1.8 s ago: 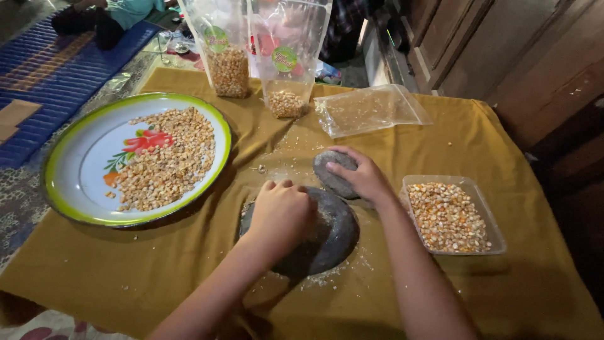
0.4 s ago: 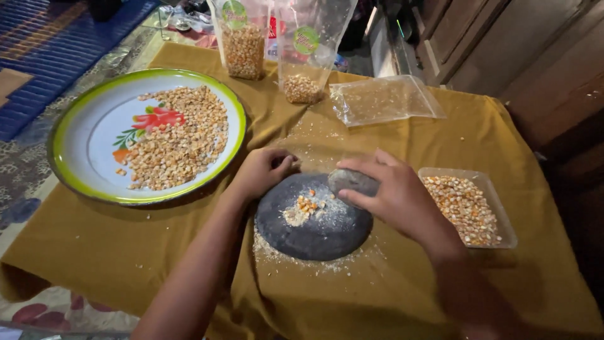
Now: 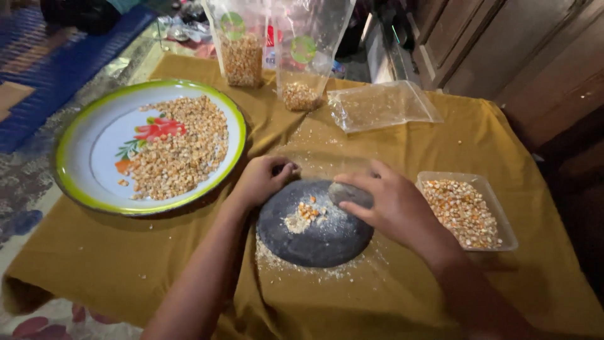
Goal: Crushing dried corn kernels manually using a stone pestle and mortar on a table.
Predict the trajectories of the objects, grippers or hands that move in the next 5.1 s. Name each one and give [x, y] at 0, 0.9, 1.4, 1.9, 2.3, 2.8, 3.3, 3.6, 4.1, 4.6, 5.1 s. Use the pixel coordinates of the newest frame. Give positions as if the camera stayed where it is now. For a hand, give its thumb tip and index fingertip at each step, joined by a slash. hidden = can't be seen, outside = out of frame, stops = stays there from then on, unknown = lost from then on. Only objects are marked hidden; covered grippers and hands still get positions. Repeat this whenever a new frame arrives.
small grey stone pestle: [351, 197] [338, 190] [336, 193] [336, 190] [343, 182] [343, 172] [351, 151] [348, 155] [348, 156] [347, 155] [357, 157]
left hand: [295, 165]/[297, 166] [295, 165]/[298, 166] [295, 166]/[298, 167] [295, 166]/[298, 167] [295, 166]/[299, 167] [294, 168]/[298, 168] [295, 167]/[298, 168] [294, 167]/[297, 169] [294, 166]/[298, 170] [317, 194]/[322, 190] [299, 176]/[300, 175]
right hand: [341, 205]/[336, 178] [333, 201]/[324, 174] [331, 201]/[324, 176] [330, 199]/[324, 174] [333, 197]/[328, 169] [335, 186]/[330, 158] [340, 145]/[350, 126] [339, 149]/[349, 130] [339, 149]/[347, 131] [339, 151]/[349, 132] [348, 155]/[356, 131]

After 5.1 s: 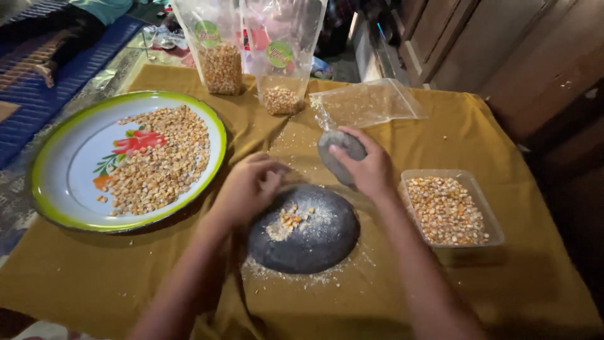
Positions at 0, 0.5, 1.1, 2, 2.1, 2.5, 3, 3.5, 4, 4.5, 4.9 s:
small grey stone pestle: [341, 157] [322, 199] [323, 193] [333, 160] stops
left hand: [283, 180]/[284, 179] [272, 171]/[276, 171] [272, 172]/[276, 172] [272, 173]/[277, 172] [271, 174]/[278, 172] [297, 200]/[300, 194] [313, 211]/[310, 210] [223, 168]/[219, 161] [113, 158]/[116, 158] [305, 224]/[301, 223] [320, 216]/[311, 218]
right hand: [331, 156]/[338, 131] [316, 207]/[308, 186] [315, 202]/[309, 178] [325, 156]/[330, 133] [326, 154]/[333, 134] [325, 158]/[330, 137] [324, 159]/[330, 138] [326, 158]/[331, 137] [326, 154]/[329, 137] [324, 159]/[330, 138] [324, 159]/[329, 138]

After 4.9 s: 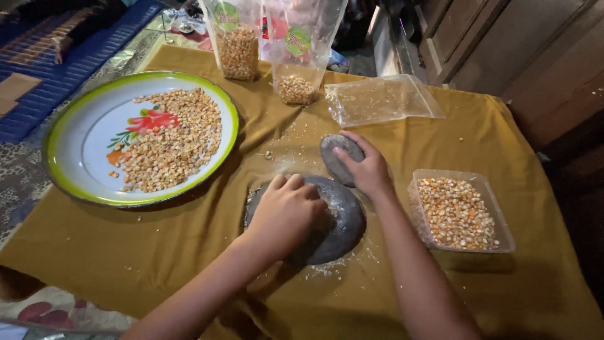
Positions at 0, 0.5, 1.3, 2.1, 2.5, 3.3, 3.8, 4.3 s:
small grey stone pestle: [342, 160] [341, 159] [342, 189] [331, 185] [332, 184] [354, 185] [355, 187] [344, 190]
left hand: [325, 211]/[316, 212] [304, 202]/[302, 197] [280, 168]/[276, 164] [280, 167]/[276, 163] [278, 168]/[276, 164] [308, 208]/[306, 204] [299, 176]/[299, 175] [304, 196]/[310, 195]
right hand: [334, 154]/[340, 133] [334, 153]/[340, 133] [327, 188]/[326, 160] [324, 192]/[320, 168] [324, 191]/[317, 166] [347, 189]/[345, 163] [346, 192]/[342, 166] [335, 194]/[333, 170]

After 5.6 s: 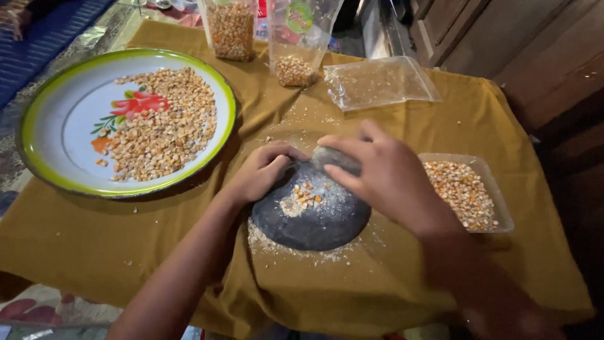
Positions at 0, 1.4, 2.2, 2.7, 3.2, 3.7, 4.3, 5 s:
small grey stone pestle: [337, 163] [334, 176] [336, 171] [342, 168] [348, 154] [345, 138] [342, 141] [340, 142]
left hand: [286, 160]/[306, 162] [287, 161]/[305, 163] [287, 161]/[304, 164] [289, 159]/[306, 163] [288, 160]/[305, 164] [293, 169]/[308, 160] [317, 199]/[317, 193] [315, 195]/[312, 195]
right hand: [328, 170]/[322, 146] [326, 183]/[319, 161] [326, 181]/[320, 158] [333, 177]/[324, 152] [340, 159]/[331, 130] [339, 128]/[344, 109] [335, 135]/[341, 115] [334, 135]/[339, 115]

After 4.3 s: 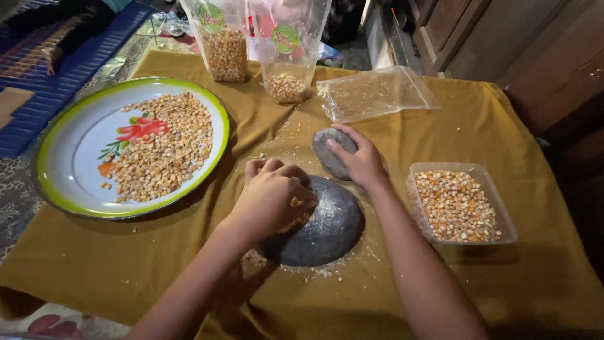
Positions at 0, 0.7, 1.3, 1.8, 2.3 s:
left hand: [310, 212]/[310, 206] [308, 208]/[306, 208] [268, 173]/[274, 175] [141, 199]/[157, 168] [300, 220]/[300, 217]

